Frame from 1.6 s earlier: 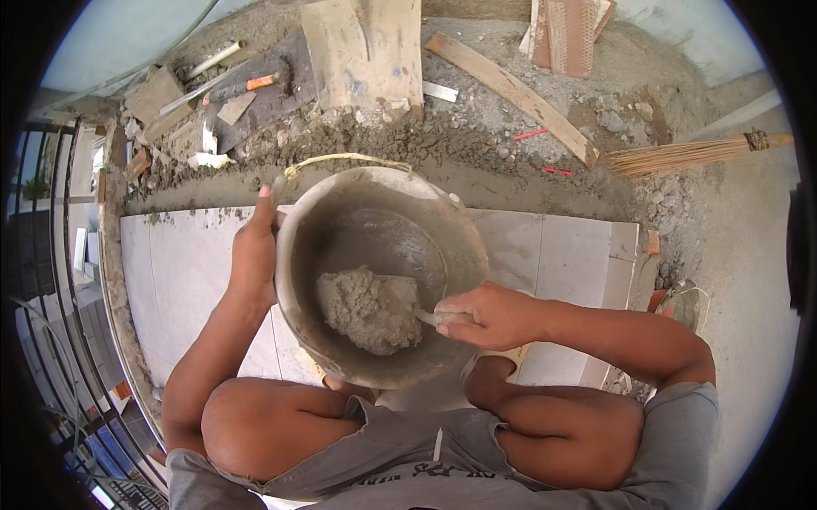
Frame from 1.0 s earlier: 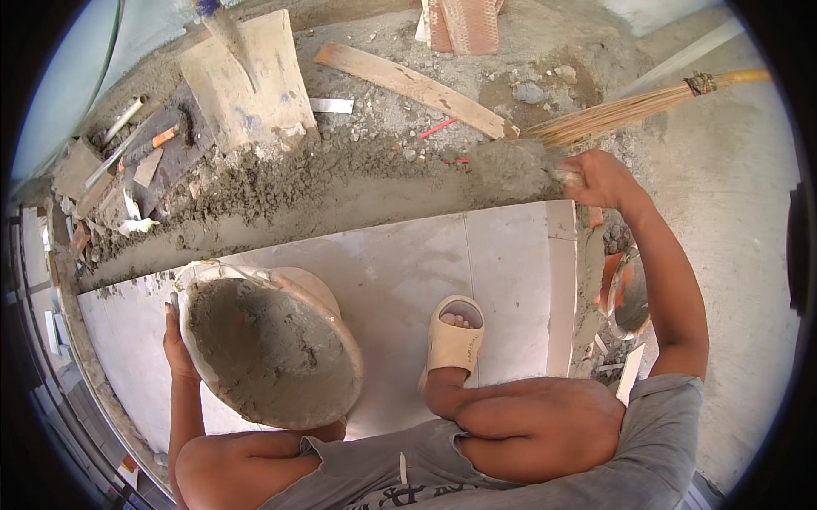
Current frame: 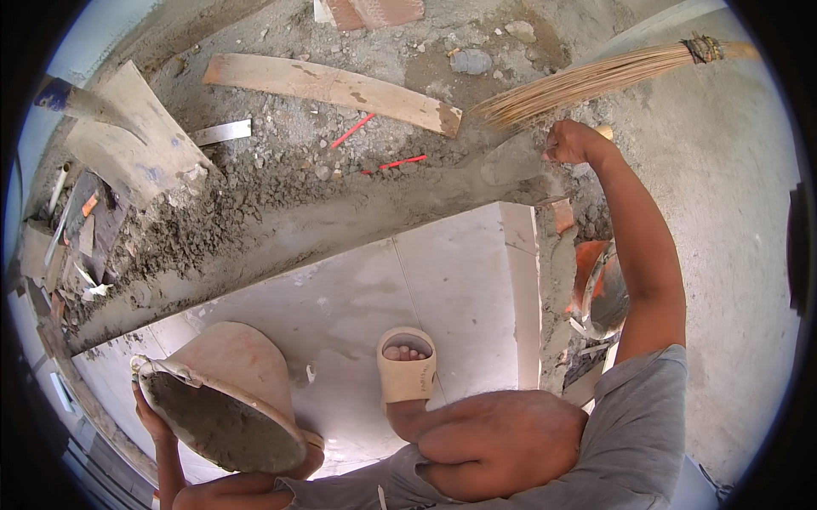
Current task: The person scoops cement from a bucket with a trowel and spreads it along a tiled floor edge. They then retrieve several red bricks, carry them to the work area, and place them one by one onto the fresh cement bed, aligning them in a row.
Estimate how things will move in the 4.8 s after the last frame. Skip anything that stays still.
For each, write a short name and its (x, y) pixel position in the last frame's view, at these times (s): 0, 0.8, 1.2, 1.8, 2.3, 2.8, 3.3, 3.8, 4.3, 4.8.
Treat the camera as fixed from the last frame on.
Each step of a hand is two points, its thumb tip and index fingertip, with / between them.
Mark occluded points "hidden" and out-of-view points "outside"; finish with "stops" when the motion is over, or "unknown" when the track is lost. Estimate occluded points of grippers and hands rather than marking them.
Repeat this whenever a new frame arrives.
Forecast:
cement-coated plastic bucket: (223, 398) (224, 402) (228, 399) (238, 395) (243, 392) stops
wooden-handled trowel: (523, 158) (529, 162) (503, 141) (529, 141) (505, 147) (446, 171) (377, 204) (338, 178) (443, 178) (314, 207)
left hand: (132, 385)/(149, 372) (133, 389)/(150, 378) (133, 386)/(151, 376) (138, 381)/(157, 374) (138, 377)/(160, 376) (138, 378)/(158, 377) (140, 381)/(158, 376) (140, 385)/(159, 385) stops
right hand: (552, 159)/(561, 149) (558, 166)/(566, 159) (545, 150)/(555, 144) (565, 144)/(567, 142) (546, 134)/(552, 133) (447, 160)/(456, 144) (350, 177)/(357, 170) (328, 147)/(337, 144) (433, 143)/(442, 141) (311, 179)/(318, 176)

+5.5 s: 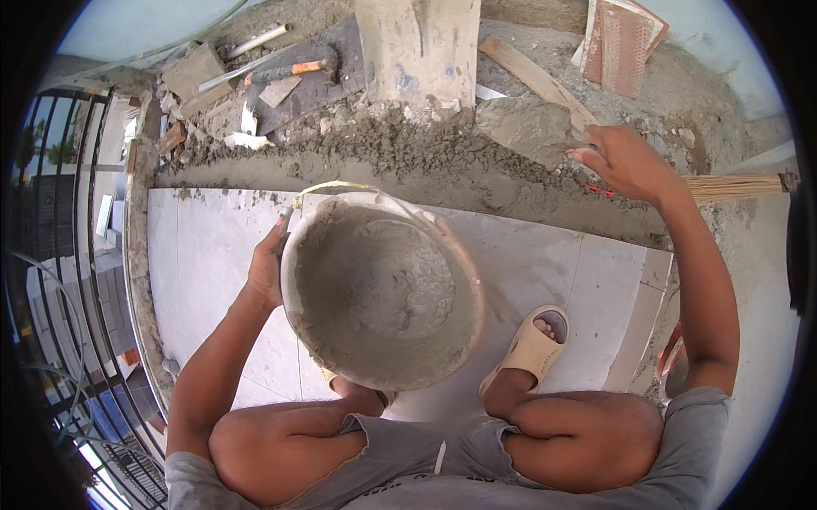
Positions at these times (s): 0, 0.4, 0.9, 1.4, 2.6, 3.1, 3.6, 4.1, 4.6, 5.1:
cement-coated plastic bucket: (383, 289) (431, 293) (418, 296) (392, 312) (359, 335) (341, 329) (402, 288) (431, 283) (382, 299) (382, 320)
wooden-handled trowel: (534, 131) (454, 244) (450, 329) (416, 244) (487, 193) (577, 141) (495, 142) (440, 297) (400, 328) (351, 152)
left hand: (282, 217)/(323, 218) (331, 208)/(356, 243) (325, 213)/(353, 247) (275, 271)/(300, 291) (254, 307)/(280, 297) (254, 299)/(279, 288) (263, 248)/(302, 258) (317, 231)/(354, 264) (256, 294)/(285, 312) (270, 320)/(296, 332)
right hand: (582, 155)/(597, 153) (504, 286)/(517, 270) (456, 344)/(476, 342) (500, 280)/(516, 297) (516, 191)/(528, 191) (622, 167)/(625, 151) (560, 193)/(565, 176) (478, 312)/(489, 302) (481, 338)/(506, 333) (382, 176)/(392, 168)

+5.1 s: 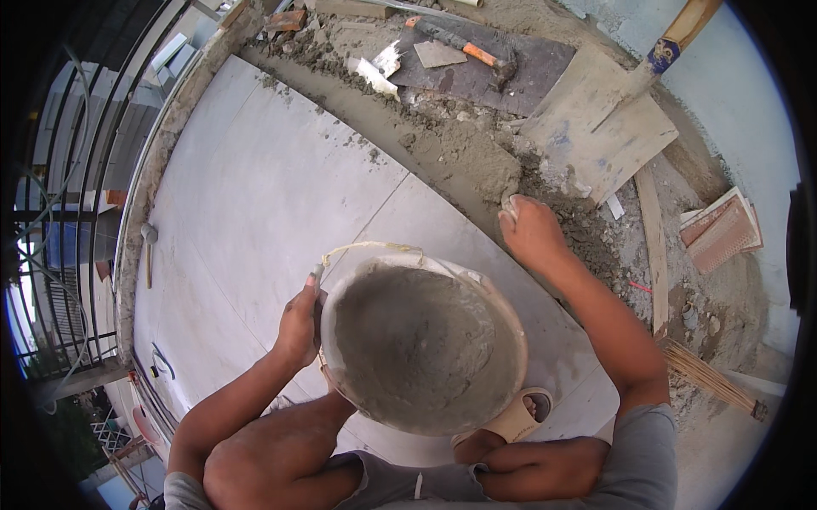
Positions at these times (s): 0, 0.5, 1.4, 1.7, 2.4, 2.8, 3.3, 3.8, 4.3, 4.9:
cement-coated plastic bucket: (424, 342) (418, 349) (467, 326) (466, 330) (460, 321) (416, 312) (417, 313) (407, 319) (418, 319) (415, 311)
wooden-handled trowel: (490, 172) (478, 186) (503, 273) (464, 278) (432, 349) (502, 338) (595, 294) (583, 279) (517, 210) (617, 334)
left hand: (309, 277)/(329, 303) (303, 281)/(323, 303) (368, 235)/(391, 278) (379, 242)/(394, 286) (342, 247)/(356, 284) (288, 238)/(327, 250) (286, 238)/(327, 257) (276, 245)/(322, 261) (287, 249)/(324, 259) (301, 224)/(342, 227)
right hand: (506, 216)/(516, 213) (505, 188)/(516, 200) (555, 326)/(561, 298) (492, 316)/(490, 295) (460, 374)/(477, 372) (557, 380)/(560, 384) (608, 329)/(614, 321) (626, 276)/(625, 270) (551, 218)/(559, 211) (640, 345)/(649, 344)

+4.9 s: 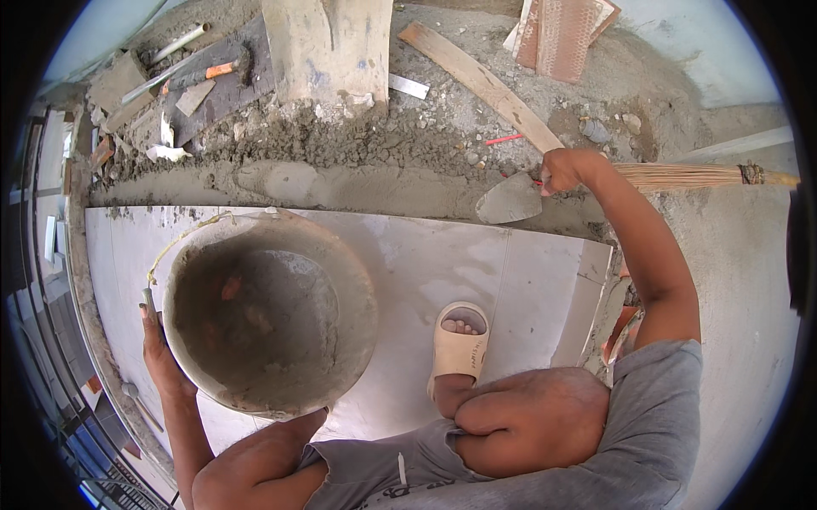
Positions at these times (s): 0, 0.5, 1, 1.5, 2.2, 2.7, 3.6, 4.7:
cement-coated plastic bucket: (271, 314) (285, 310) (266, 340) (238, 338) (126, 293) (138, 294) (152, 302) (116, 293)
wooden-handled trowel: (514, 200) (311, 257) (329, 301) (319, 333) (152, 214) (206, 180) (190, 170) (133, 256)
left hand: (144, 309)/(175, 290) (194, 275)/(224, 292) (191, 303)/(214, 314) (173, 277)/(197, 295) (90, 316)/(101, 316) (92, 325)/(103, 323) (100, 340)/(111, 342) (94, 314)/(107, 309)
right hand: (548, 195)/(560, 188) (382, 272)/(373, 255) (355, 340)/(358, 318) (332, 348)/(353, 341) (164, 228)/(186, 227) (229, 188)/(234, 171) (200, 154)/(210, 142) (143, 245)/(142, 241)

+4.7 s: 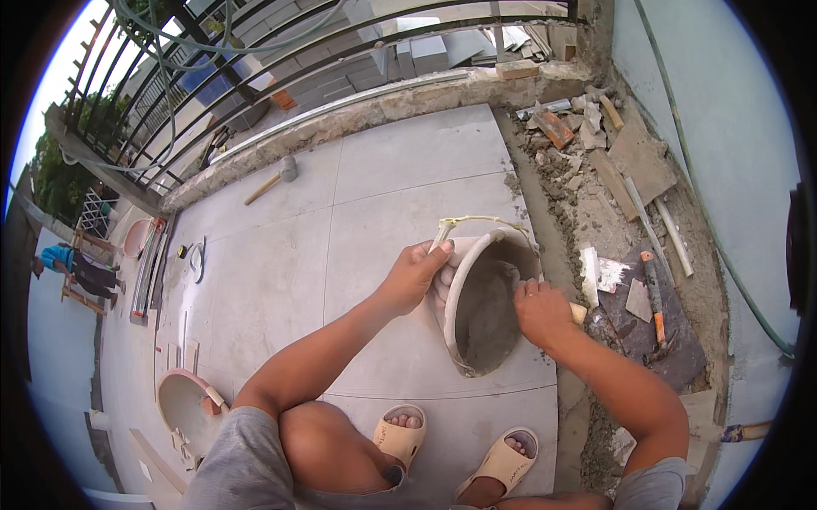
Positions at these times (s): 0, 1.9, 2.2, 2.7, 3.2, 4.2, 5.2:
cement-coated plastic bucket: (488, 301) (464, 281) (463, 286) (488, 296) (479, 276) (462, 270) (455, 208)
wooden-handled trowel: (508, 278) (561, 301) (588, 326) (509, 301) (484, 303) (552, 252) (439, 214)
left hand: (446, 242)/(454, 263) (389, 216)/(405, 229) (387, 220)/(404, 233) (428, 235)/(438, 255) (405, 219)/(417, 237) (385, 209)/(399, 225) (413, 148)/(413, 172)
right hand: (527, 305)/(528, 295) (569, 317)/(575, 324) (601, 338)/(605, 345) (518, 331)/(520, 328) (524, 328)/(520, 341) (566, 264)/(568, 278) (458, 246)/(455, 227)

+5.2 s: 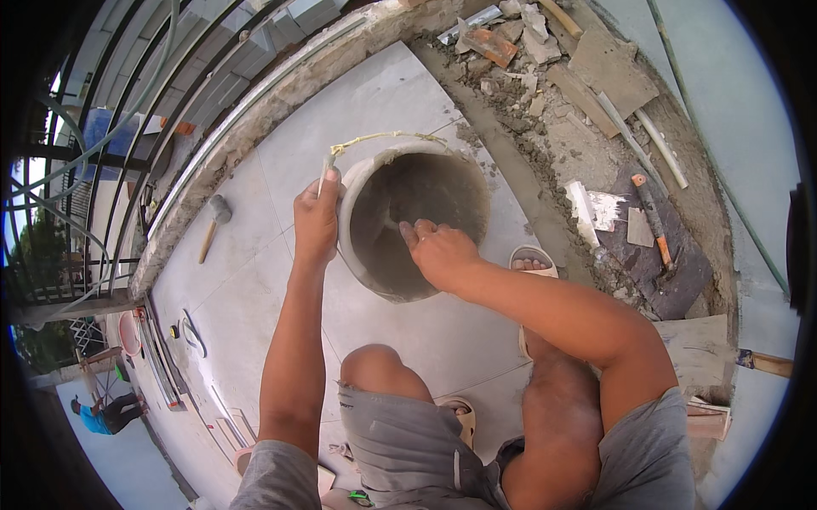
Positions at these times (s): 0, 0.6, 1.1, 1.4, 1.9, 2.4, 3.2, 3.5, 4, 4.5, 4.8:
cement-coated plastic bucket: (412, 221) (412, 220) (415, 218) (414, 216) (433, 213) (431, 213) (415, 193) (403, 198) stops
wooden-handled trowel: (393, 222) (428, 200) (386, 215) (411, 183) (445, 217) (461, 184) (419, 206) (493, 74) (484, 86) (494, 131) (516, 133)
left hand: (331, 170)/(344, 195) (333, 173)/(345, 194) (336, 172)/(347, 195) (341, 169)/(353, 192) (366, 169)/(377, 193) (363, 172)/(375, 194) (320, 164)/(339, 179) (307, 181)/(327, 196) stops
right hand: (430, 252)/(418, 228) (461, 230)/(449, 208) (436, 244)/(416, 218) (453, 229)/(440, 204) (468, 250)/(463, 234) (473, 227)/(474, 212) (479, 241)/(463, 244) (506, 144)/(509, 128) (494, 103)/(503, 101) (517, 143)/(525, 149) (540, 161)/(546, 154)

